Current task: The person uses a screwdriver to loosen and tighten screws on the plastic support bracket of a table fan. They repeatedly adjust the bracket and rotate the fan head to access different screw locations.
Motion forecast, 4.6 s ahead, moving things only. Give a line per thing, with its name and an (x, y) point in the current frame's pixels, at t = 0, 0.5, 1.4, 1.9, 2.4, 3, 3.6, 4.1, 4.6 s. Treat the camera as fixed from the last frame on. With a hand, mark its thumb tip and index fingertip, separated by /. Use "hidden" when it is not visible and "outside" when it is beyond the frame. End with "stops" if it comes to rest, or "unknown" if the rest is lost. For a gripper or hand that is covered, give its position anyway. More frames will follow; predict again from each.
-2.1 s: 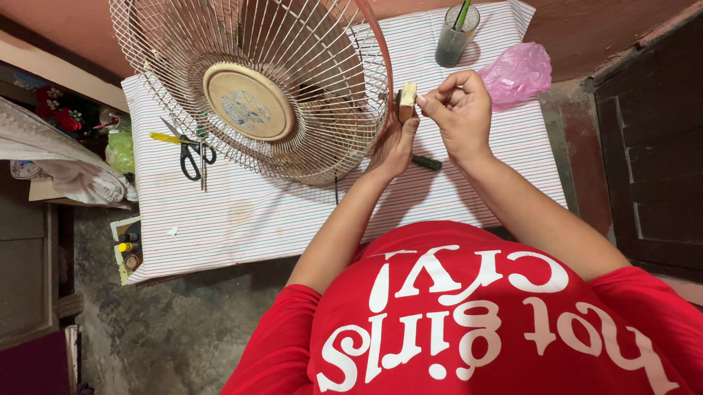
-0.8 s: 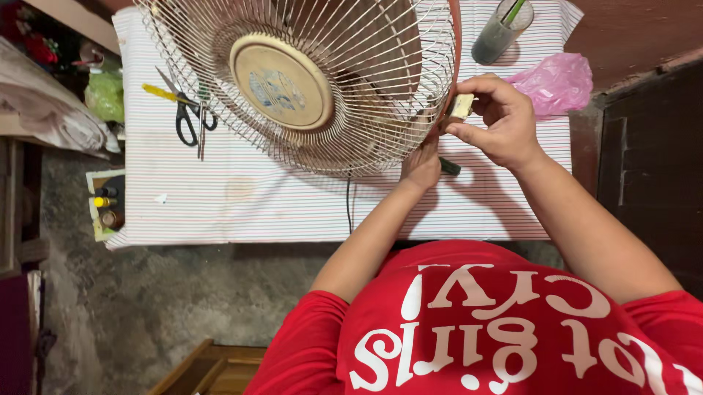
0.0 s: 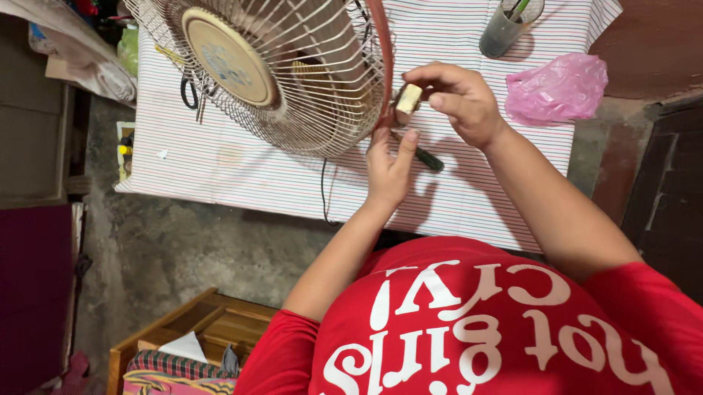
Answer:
table fan with wire grille and cream bracket: (269, 60) (287, 59) (276, 79) (272, 67) (267, 83) (260, 92) (261, 73) (250, 48) (232, 22)
dark green-handled screwdriver with taped shaft: (423, 156) (423, 156) (414, 146) (473, 136) (461, 145) (432, 164) (423, 199) stops
left hand: (414, 133)/(405, 112) (407, 122)/(400, 112) (378, 119)/(399, 98) (383, 116)/(401, 94) (396, 138)/(373, 113) (362, 139)/(385, 108) (375, 128)/(387, 100) (374, 94)/(395, 68) (362, 63)/(401, 49)
right hand: (434, 100)/(410, 80) (425, 95)/(398, 83) (424, 154)/(421, 141) (491, 144)/(488, 119) (483, 148)/(476, 128) (444, 158)/(440, 145) (397, 118)/(399, 122) (398, 96)/(400, 92) (400, 59)/(406, 55)

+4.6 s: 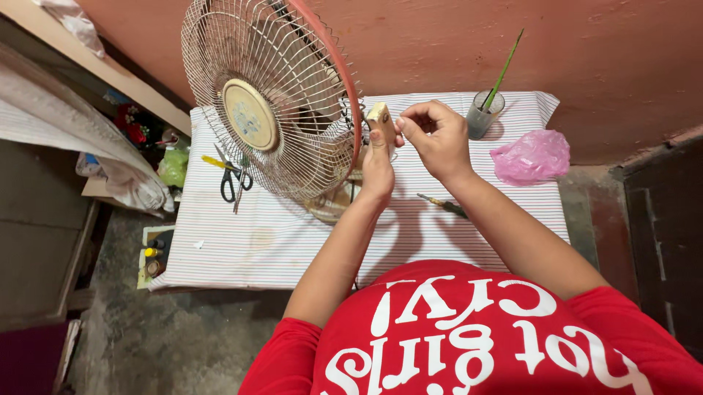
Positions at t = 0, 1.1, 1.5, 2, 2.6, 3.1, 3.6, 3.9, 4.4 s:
table fan with wire grille and cream bracket: (283, 108) (296, 112) stops
left hand: (371, 131)/(396, 124) (400, 133)/(424, 128) (399, 134)/(418, 124) (401, 134)/(416, 123) (398, 137)/(416, 127) stops
right hand: (401, 122)/(404, 120) (420, 115)/(422, 116) (414, 119)/(415, 122) (412, 122)/(418, 119) (411, 127)/(421, 122) (413, 128)/(418, 120) (418, 134)/(421, 121) (419, 134)/(423, 123) (416, 136)/(416, 113)

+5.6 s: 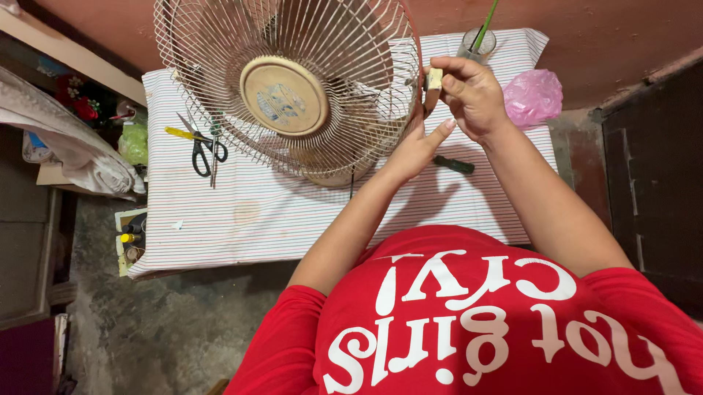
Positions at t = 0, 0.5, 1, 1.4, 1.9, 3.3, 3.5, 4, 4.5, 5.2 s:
table fan with wire grille and cream bracket: (299, 86) (296, 89) (304, 90) (298, 87) (296, 87) (290, 97) (298, 96) (305, 115) (308, 116) (303, 120)
dark green-handled screwdriver with taped shaft: (448, 163) (448, 163) (448, 163) (448, 163) (448, 163) (440, 156) (448, 132) (453, 101) (428, 100) (434, 83)
left hand: (452, 123)/(429, 92) (462, 152)/(421, 103) (454, 151)/(424, 105) (444, 156)/(416, 112) (435, 154)/(415, 115) (422, 139)/(426, 136) (412, 155)/(416, 140) (403, 162)/(405, 142) (402, 159)/(405, 140) (397, 156)/(402, 136)
right hand: (447, 79)/(437, 63) (433, 98)/(429, 71) (438, 98)/(432, 67) (445, 97)/(431, 76) (443, 100)/(431, 82) (445, 167)/(445, 157) (448, 144)/(444, 133) (447, 107)/(437, 95) (425, 88)/(443, 89) (440, 63)/(458, 72)

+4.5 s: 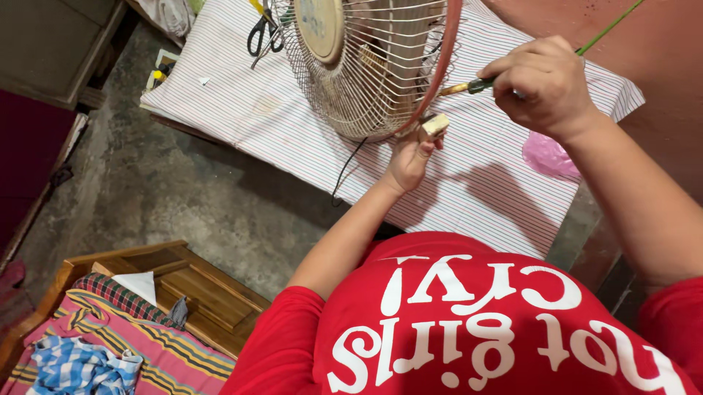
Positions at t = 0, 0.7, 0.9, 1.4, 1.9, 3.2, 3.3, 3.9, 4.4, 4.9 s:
table fan with wire grille and cream bracket: (368, 53) (362, 55) (355, 56) (355, 55) (353, 46) (370, 37) (371, 37) (372, 44) (371, 38) (372, 38)
dark green-handled screwdriver with taped shaft: (478, 86) (501, 69) (527, 77) (474, 160) (465, 169) stops
left hand: (429, 143)/(445, 130) (427, 138)/(445, 125) (420, 136)/(440, 124) (438, 136)/(449, 138) (441, 138)/(455, 129) (462, 140)/(477, 125) stops
right hand: (493, 85)/(508, 95) (523, 67)/(533, 84) (545, 86)/(558, 48) (475, 170)/(476, 151) (458, 151)/(465, 146) (473, 135)/(484, 129) (475, 136)/(484, 130) (473, 136)/(487, 129) (471, 139)/(485, 129) (475, 132)/(489, 128)

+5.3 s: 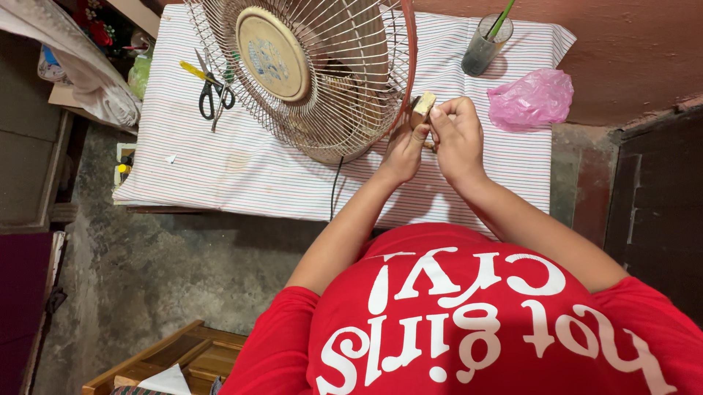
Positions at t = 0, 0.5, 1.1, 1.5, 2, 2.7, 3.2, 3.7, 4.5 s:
table fan with wire grille and cream bracket: (308, 64) (307, 62) (305, 53) (300, 48) (297, 47) (298, 48) (294, 48) (298, 51) (296, 44)
left hand: (422, 126)/(428, 106) (424, 126)/(431, 110) (428, 127)/(436, 111) (426, 127)/(434, 105) (426, 129)/(432, 104) (426, 130)/(437, 111) (423, 128)/(431, 108) (425, 132)/(435, 128) (425, 128)/(437, 113)
right hand: (436, 110)/(439, 115) (432, 118)/(439, 109) (437, 119)/(444, 114) (435, 119)/(442, 111) (431, 111)/(439, 108) (432, 119)/(440, 109) (427, 118)/(437, 109) (439, 119)/(435, 129) (433, 119)/(438, 111)

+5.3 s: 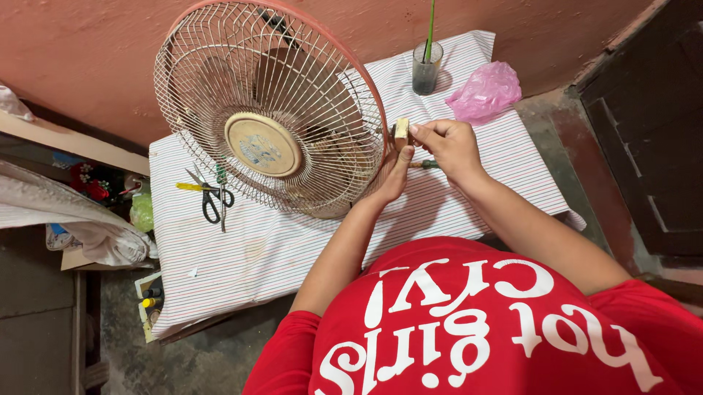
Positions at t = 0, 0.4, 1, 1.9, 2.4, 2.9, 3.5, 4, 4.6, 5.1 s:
table fan with wire grille and cream bracket: (280, 123) (278, 126) (266, 111) (254, 116) (274, 130) (295, 133) (283, 142) stops
translucent bright green screwdriver: (222, 192) (222, 192) (222, 192) (222, 192) (222, 192) (222, 192) (222, 192) (227, 191) (210, 191) (279, 216)
left hand: (411, 146)/(413, 134) (408, 148)/(405, 127) (372, 137)/(392, 131) (347, 136)/(369, 120) (367, 136)/(378, 115) (396, 157)/(394, 133) (311, 225)/(306, 215) (232, 204)/(225, 200) (205, 223)/(204, 217) (241, 236)/(242, 227)
right hand: (415, 131)/(412, 137) (414, 135)/(414, 133) (383, 123)/(386, 121) (363, 125)/(372, 115) (370, 124)/(371, 122) (378, 154)/(379, 116) (338, 223)/(331, 236) (264, 255)/(244, 252) (260, 247)/(241, 243) (333, 211)/(323, 187)

